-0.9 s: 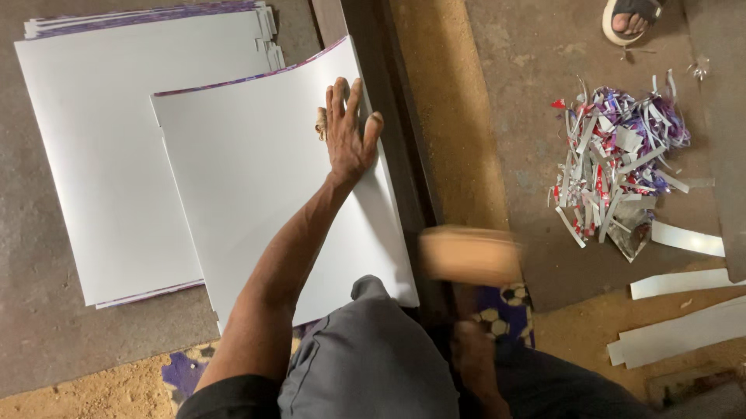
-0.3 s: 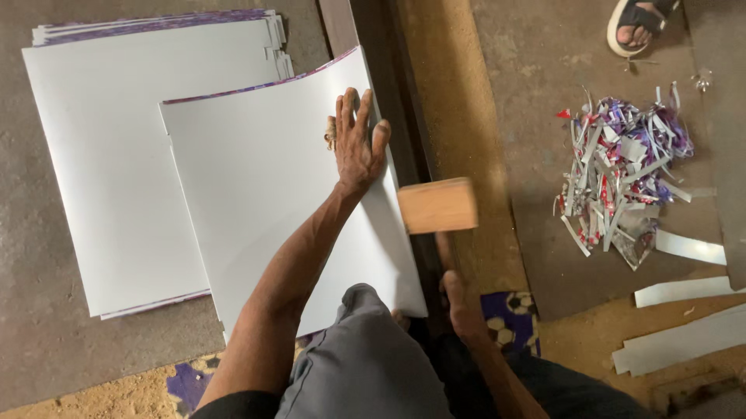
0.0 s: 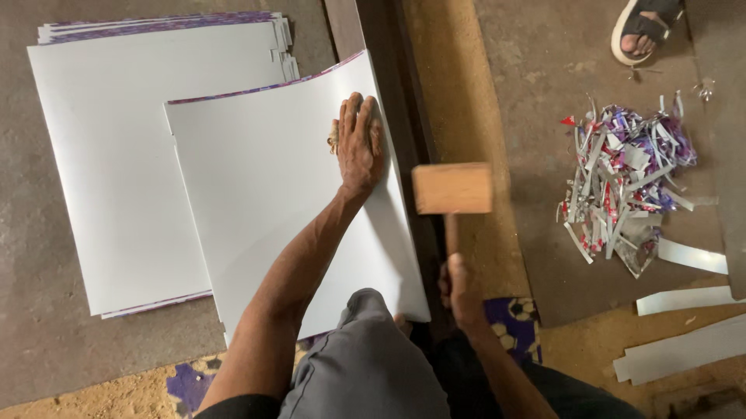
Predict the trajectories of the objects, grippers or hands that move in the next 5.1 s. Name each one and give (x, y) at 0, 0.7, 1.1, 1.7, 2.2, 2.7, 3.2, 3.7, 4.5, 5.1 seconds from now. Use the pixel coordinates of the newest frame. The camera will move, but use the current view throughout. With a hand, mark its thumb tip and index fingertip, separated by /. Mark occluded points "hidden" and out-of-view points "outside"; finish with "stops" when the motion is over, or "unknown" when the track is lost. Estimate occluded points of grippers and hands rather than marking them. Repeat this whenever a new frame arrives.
wooden mallet: (452, 192) (534, 133) (436, 112) (489, 62) (430, 169) (430, 193) stops
floral metal sheets with folded edges: (296, 200) (295, 203) (297, 204) (297, 209) (297, 213) (247, 202) (163, 263) (204, 340) (224, 340) (234, 260)
left hand: (378, 124)/(370, 99) (374, 125)/(368, 100) (373, 126)/(367, 103) (374, 126)/(369, 104) (372, 281)/(367, 244) (257, 298)/(258, 280) outside outside outside (37, 406)/(67, 388)
right hand: (478, 255)/(460, 272) (477, 198)/(454, 216) (439, 178)/(432, 203) (453, 135)/(436, 164) (431, 247)/(435, 238) (422, 226)/(425, 211) (377, 220)/(380, 199) (408, 272)/(432, 251) (428, 266)/(427, 250) (373, 247)/(376, 233)

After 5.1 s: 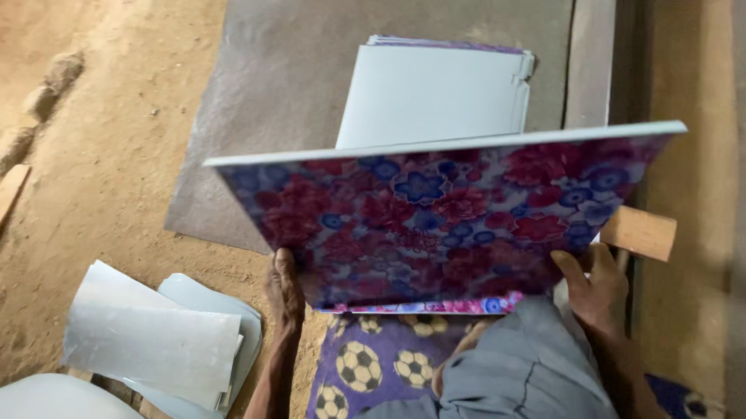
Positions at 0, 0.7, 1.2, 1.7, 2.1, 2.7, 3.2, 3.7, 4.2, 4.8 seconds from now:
floral metal sheets with folded edges: (431, 221) (424, 228) (428, 213) (254, 70) (257, 151) (251, 149) stops
flat white notched metal sheets: (434, 102) (434, 102) (434, 102) (434, 102) (434, 102) (422, 131) (433, 137) (498, 138) (589, 172) (598, 178)
left hand: (284, 255)/(291, 259) (383, 318)/(384, 295) (373, 279)/(378, 264) (199, 143)/(189, 136) (287, 169)/(288, 165) (342, 210)/(326, 202) (324, 211)/(324, 205) (365, 260)/(366, 242) (405, 277)/(404, 265) (407, 279)/(400, 262)
right hand: (556, 259)/(564, 248) (525, 261)/(542, 249) (576, 232)/(548, 231) (497, 243)/(499, 250) (521, 270)/(521, 265) (484, 258)/(498, 245) (499, 262)/(502, 252) (558, 247)/(550, 252) (625, 310)/(612, 321) (631, 324)/(637, 313)

